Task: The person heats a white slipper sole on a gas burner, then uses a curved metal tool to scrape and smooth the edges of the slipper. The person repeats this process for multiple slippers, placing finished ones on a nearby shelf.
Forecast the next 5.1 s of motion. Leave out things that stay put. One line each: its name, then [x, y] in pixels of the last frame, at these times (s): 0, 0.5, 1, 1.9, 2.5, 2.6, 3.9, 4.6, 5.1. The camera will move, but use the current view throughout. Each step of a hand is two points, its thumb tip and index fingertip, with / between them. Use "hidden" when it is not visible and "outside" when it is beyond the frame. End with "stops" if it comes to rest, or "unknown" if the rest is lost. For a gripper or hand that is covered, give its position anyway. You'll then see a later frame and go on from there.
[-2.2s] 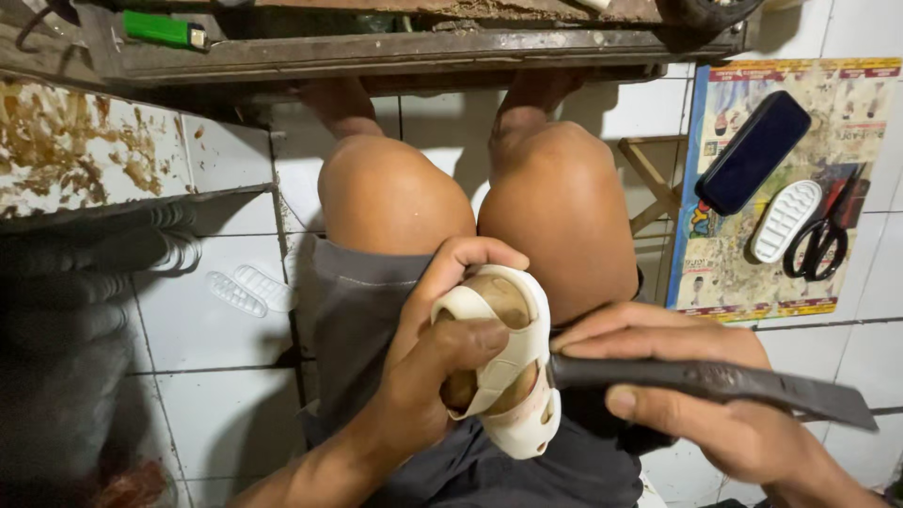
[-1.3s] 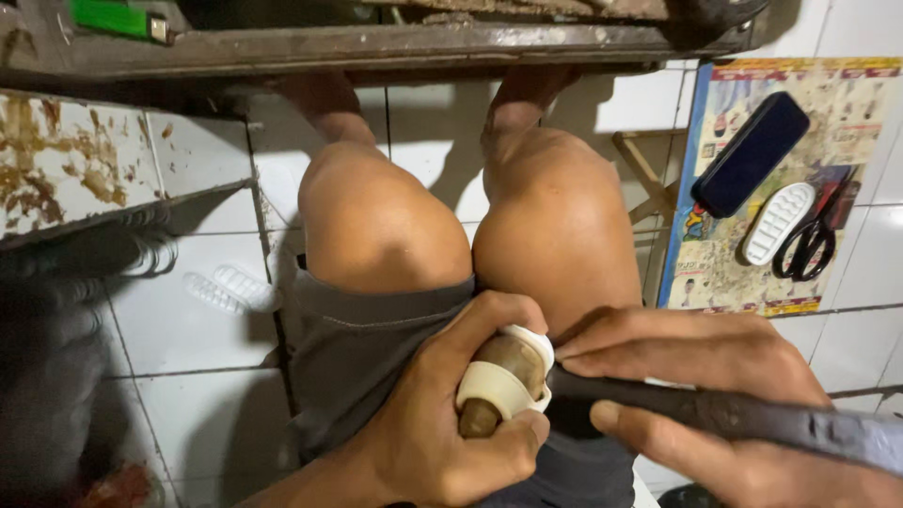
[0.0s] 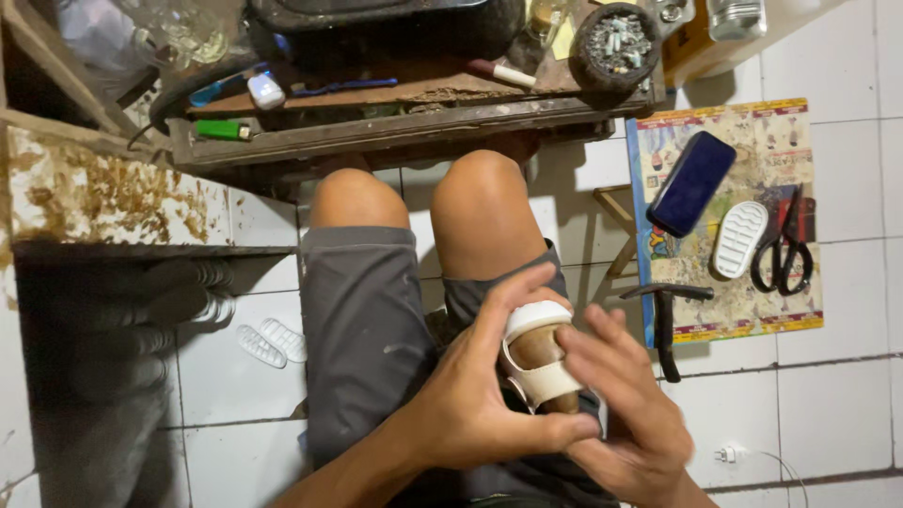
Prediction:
cream sandal with pink trim on wooden last: [542, 358] [547, 405] [549, 398] [578, 248] [582, 241] [574, 239] [540, 368] [679, 301] [773, 306]
left hand: [579, 437]/[545, 280] [580, 467]/[568, 362] [557, 458]/[502, 286] [575, 296]/[601, 205] [578, 286]/[594, 201] [566, 286]/[580, 195] [533, 407]/[498, 321] [567, 374]/[548, 276] [530, 352]/[536, 316]
right hand: [544, 427]/[586, 336] [549, 478]/[548, 332] [530, 457]/[551, 336] [595, 256]/[588, 210] [583, 261]/[586, 192] [576, 272]/[578, 188] [550, 401]/[594, 387] [686, 333]/[725, 314] [752, 306]/[783, 317]

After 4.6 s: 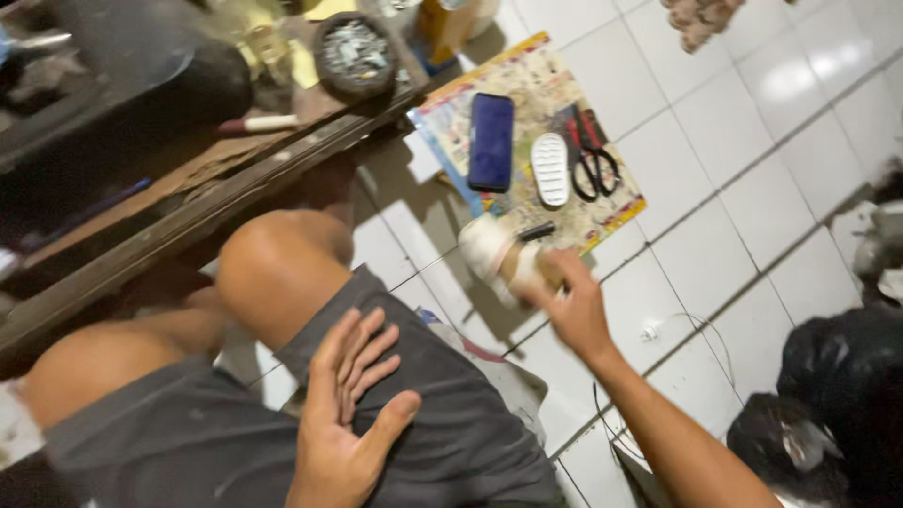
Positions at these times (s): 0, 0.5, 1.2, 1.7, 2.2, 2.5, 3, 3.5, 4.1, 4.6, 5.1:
cream sandal with pink trim on wooden last: [505, 261] [590, 219] [586, 219] [536, 132] [414, 242] [373, 288] [278, 373] [273, 404] [294, 421] [291, 422] [313, 454]
left hand: [411, 396]/[354, 316] [395, 383]/[387, 345] [390, 378]/[388, 345] [376, 362]/[377, 333] [323, 351]/[318, 290] [323, 366]/[319, 300] [319, 400]/[264, 324] [263, 431]/[240, 358] [279, 436]/[256, 374] [279, 451]/[262, 378] [315, 482]/[205, 436]
right hand: [522, 286]/[543, 253] [576, 228]/[602, 224] [594, 219]/[581, 229] [550, 172]/[505, 144] [460, 275]/[415, 280] [409, 337]/[392, 319] [356, 447]/[346, 354] [352, 387]/[307, 354] [366, 423]/[327, 376] [365, 424]/[338, 371] outside/[354, 375]

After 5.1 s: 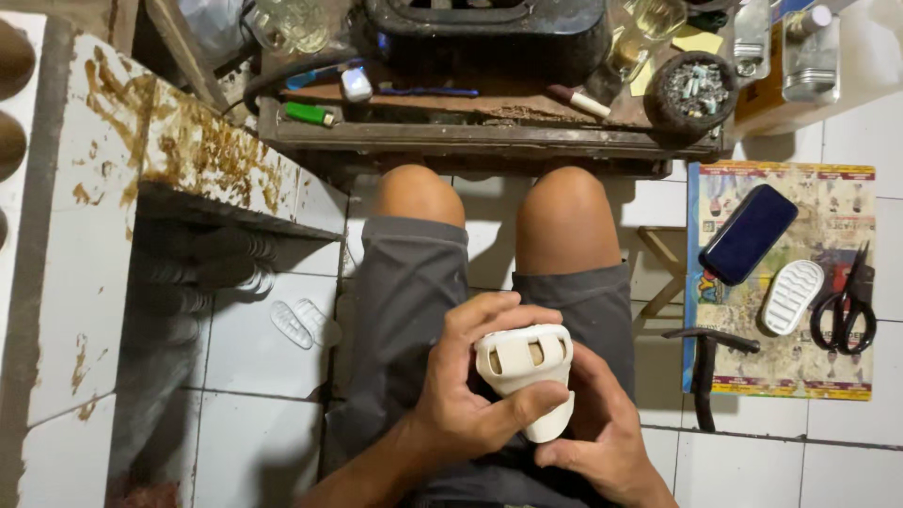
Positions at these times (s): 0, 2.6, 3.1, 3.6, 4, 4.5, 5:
cream strappy sandal on wooden last: hidden hidden [318, 498] [618, 272] [641, 217] [619, 218] [643, 210]
right hand: [540, 459]/[556, 339] [337, 298]/[332, 273] [377, 342]/[342, 380] [653, 225]/[578, 215] [664, 193]/[607, 194] [642, 189]/[593, 197] [670, 159]/[609, 165]

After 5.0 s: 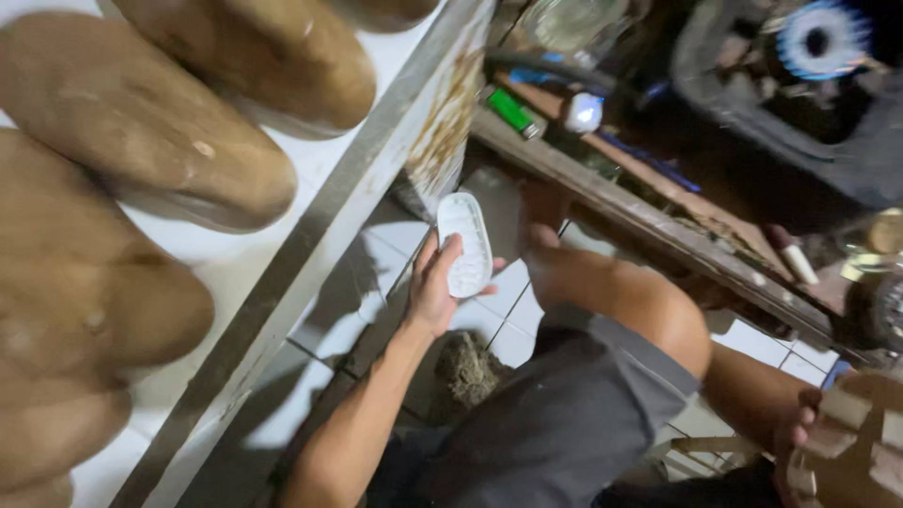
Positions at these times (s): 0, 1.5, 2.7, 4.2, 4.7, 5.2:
cream strappy sandal on wooden last: [855, 444] [897, 374] [893, 353] outside outside outside
white slipper sole: [464, 244] outside outside [784, 216] stops
left hand: [453, 239]/[465, 222] [862, 33]/outside outside [800, 180]/[804, 166] [809, 168]/[805, 160] [812, 168]/[800, 157]
right hand: outside/[835, 370] outside outside outside outside outside

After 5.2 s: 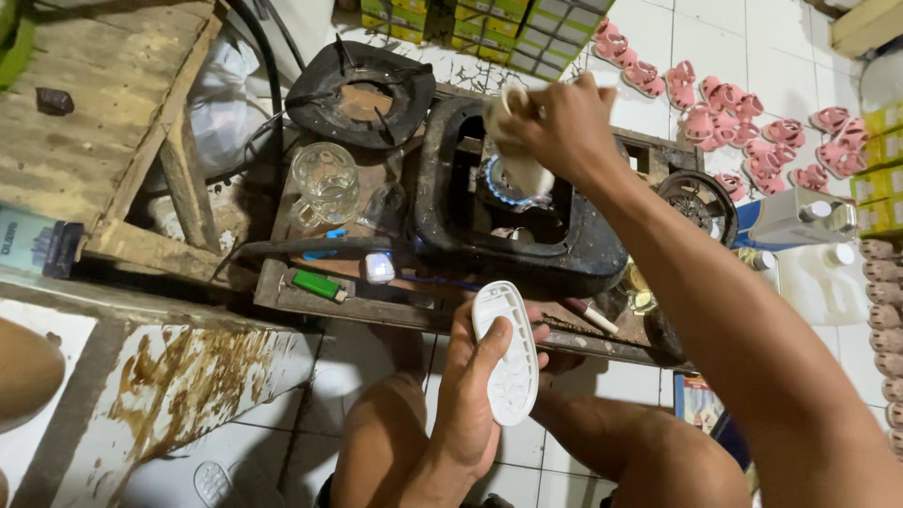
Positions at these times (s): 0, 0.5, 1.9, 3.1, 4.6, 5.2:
cream strappy sandal on wooden last: [516, 144] [523, 153] outside outside outside outside
white slipper sole: [505, 353] [494, 339] outside outside outside outside
left hand: [501, 321]/[507, 297] [488, 308]/[495, 282] outside outside outside outside
right hand: [505, 131]/[521, 117] [504, 129]/[526, 136] outside outside outside outside

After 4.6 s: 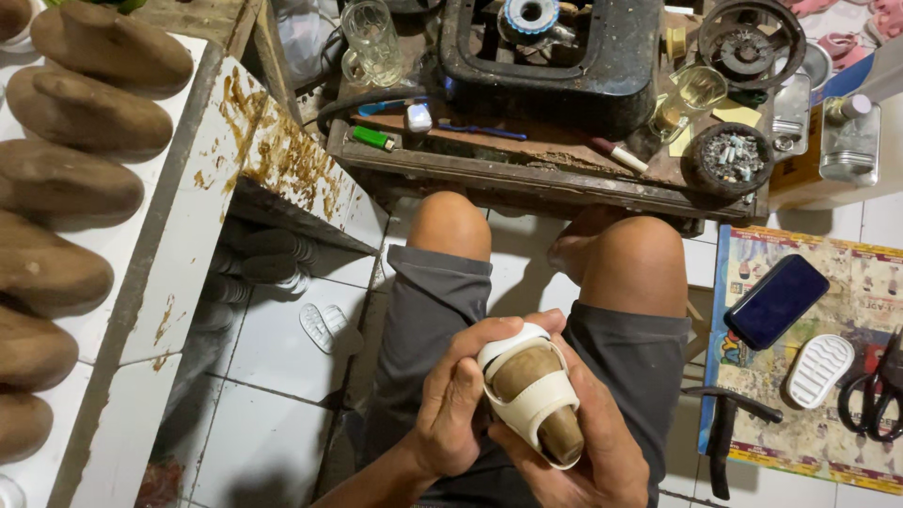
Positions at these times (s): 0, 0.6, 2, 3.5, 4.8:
cream strappy sandal on wooden last: [533, 395] [549, 398] [550, 507] [518, 426] [546, 317]
white slipper sole: [508, 343] [517, 353] [542, 440] [550, 403] [577, 310]
left hand: [462, 361]/[515, 324] [477, 377]/[523, 330] [513, 442]/[553, 436] [518, 408]/[519, 348] [561, 324]/[546, 236]
right hand: [586, 381]/[536, 336] [606, 380]/[556, 351] outside/[580, 450] outside/[540, 416] [542, 399]/[575, 333]

